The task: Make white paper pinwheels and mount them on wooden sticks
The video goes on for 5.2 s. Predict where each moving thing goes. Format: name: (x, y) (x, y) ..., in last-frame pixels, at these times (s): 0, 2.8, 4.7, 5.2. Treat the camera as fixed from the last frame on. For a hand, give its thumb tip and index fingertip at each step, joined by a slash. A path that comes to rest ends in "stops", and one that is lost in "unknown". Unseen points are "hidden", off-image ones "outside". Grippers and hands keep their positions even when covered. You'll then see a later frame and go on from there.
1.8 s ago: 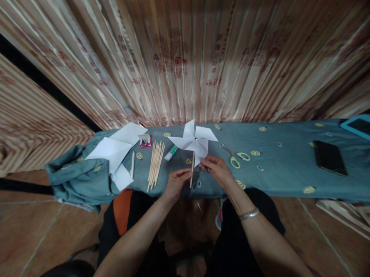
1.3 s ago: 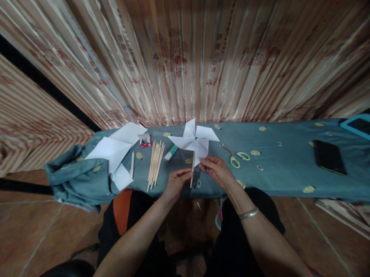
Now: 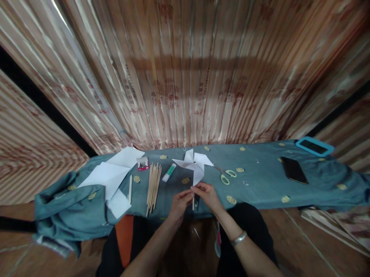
white paper pinwheel on a wooden stick: (194, 164) (250, 151) stops
left hand: (196, 193)/(195, 191) (197, 204)/(198, 202) unknown
right hand: (191, 188)/(193, 191) (255, 164)/(261, 170) (117, 187)/(119, 190) (121, 187)/(123, 189)

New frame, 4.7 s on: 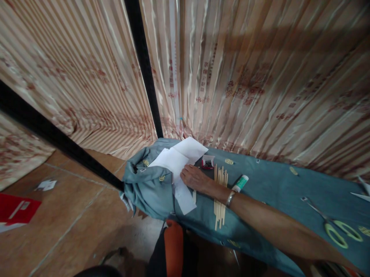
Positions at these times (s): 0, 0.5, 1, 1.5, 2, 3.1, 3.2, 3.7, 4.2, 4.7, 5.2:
square white paper sheet: (173, 162) (174, 162) (207, 166) (301, 184) (288, 208) (270, 210) (269, 210) (270, 210) (269, 209) (271, 208) (273, 212)
right hand: (185, 175)/(183, 178) (187, 176)/(186, 178) (222, 169)/(220, 172) (336, 219)/(326, 212) (313, 242)/(301, 235) (286, 209)/(284, 212) (286, 209)/(284, 212) (286, 208)/(285, 212) (286, 209)/(284, 210) (280, 219)/(287, 203) (295, 227)/(302, 213)

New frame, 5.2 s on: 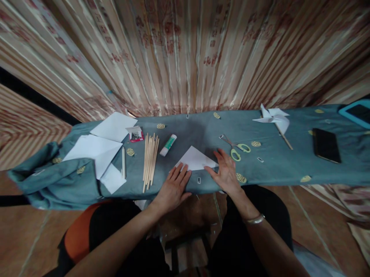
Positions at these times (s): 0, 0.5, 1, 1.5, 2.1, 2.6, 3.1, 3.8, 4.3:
square white paper sheet: (194, 160) (194, 162) (192, 161) (206, 157) (203, 165) (199, 173) (194, 174) (195, 169) (192, 170)
left hand: (190, 193)/(191, 172) (176, 198)/(176, 178) (176, 196)/(175, 177) (191, 189)/(202, 178) (197, 179)/(200, 179) (188, 188)/(193, 186) (184, 189)/(188, 187) (189, 189)/(197, 177) (199, 198)/(198, 177)
right hand: (205, 165)/(213, 152) (223, 164)/(219, 157) (209, 164)/(209, 164) (210, 176)/(209, 179) (221, 176)/(207, 168) (219, 182)/(211, 179) (213, 184)/(207, 184) (209, 169)/(209, 174) (207, 169)/(209, 174)

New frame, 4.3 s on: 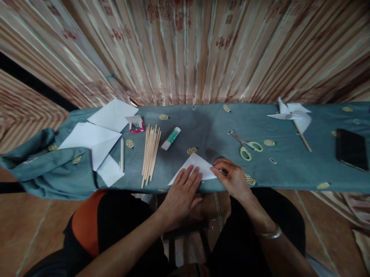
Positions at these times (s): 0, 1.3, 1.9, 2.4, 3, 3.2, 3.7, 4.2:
left hand: (201, 198)/(202, 176) (199, 197)/(201, 174) (194, 193)/(200, 175) (170, 198)/(179, 181) (167, 202)/(171, 186) (167, 203)/(171, 186) (168, 204)/(170, 186) (168, 183)/(164, 160)
right hand: (212, 167)/(214, 173) (204, 175)/(208, 162) (205, 175)/(211, 161) (227, 173)/(226, 163) (226, 174)/(223, 165) (218, 176)/(216, 169) (219, 173)/(217, 171) (220, 172)/(219, 169)

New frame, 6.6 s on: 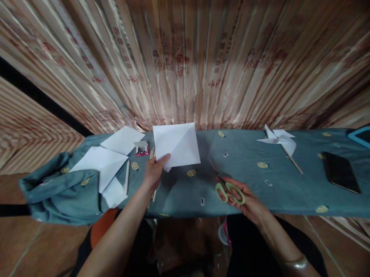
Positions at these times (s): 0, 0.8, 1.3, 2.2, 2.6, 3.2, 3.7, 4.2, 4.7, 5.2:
square white paper sheet: (176, 145) (181, 147) (185, 149) (190, 153) (190, 152) (191, 153) (191, 154) (195, 157) (195, 157) (197, 159)
scissors with light green handles: (223, 185) (219, 187) (217, 192) stops
left hand: (172, 155)/(170, 156) (173, 156)/(172, 157) (177, 159)/(176, 159) (180, 162)/(180, 161) (180, 162)/(180, 161) (183, 163)/(181, 162) (182, 163)/(181, 162) (186, 165)/(185, 166) (185, 166)/(185, 166) unknown
right hand: (229, 190)/(218, 181) (222, 189)/(215, 186) (219, 201)/(209, 192) (216, 203)/(209, 194) stops

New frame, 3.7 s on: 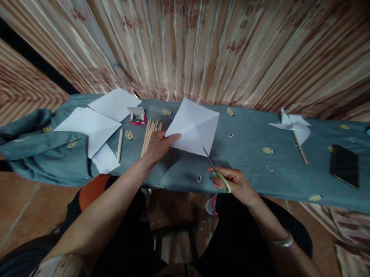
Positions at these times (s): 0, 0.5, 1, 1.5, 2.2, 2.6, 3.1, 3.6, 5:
square white paper sheet: (193, 127) (197, 131) (197, 131) (199, 134) (202, 138) (204, 139) (204, 140) (203, 141) (204, 159)
scissors with light green handles: (215, 170) (216, 169) (215, 169) (216, 169) (216, 170) (217, 170) (217, 170) (217, 170) (251, 148)
right hand: (213, 180)/(208, 172) (212, 179)/(207, 170) (213, 179)/(207, 170) (212, 179)/(207, 172) (212, 178)/(208, 176) (212, 178)/(213, 180) (212, 178)/(214, 181) (212, 178)/(209, 176) (235, 156)/(239, 145)

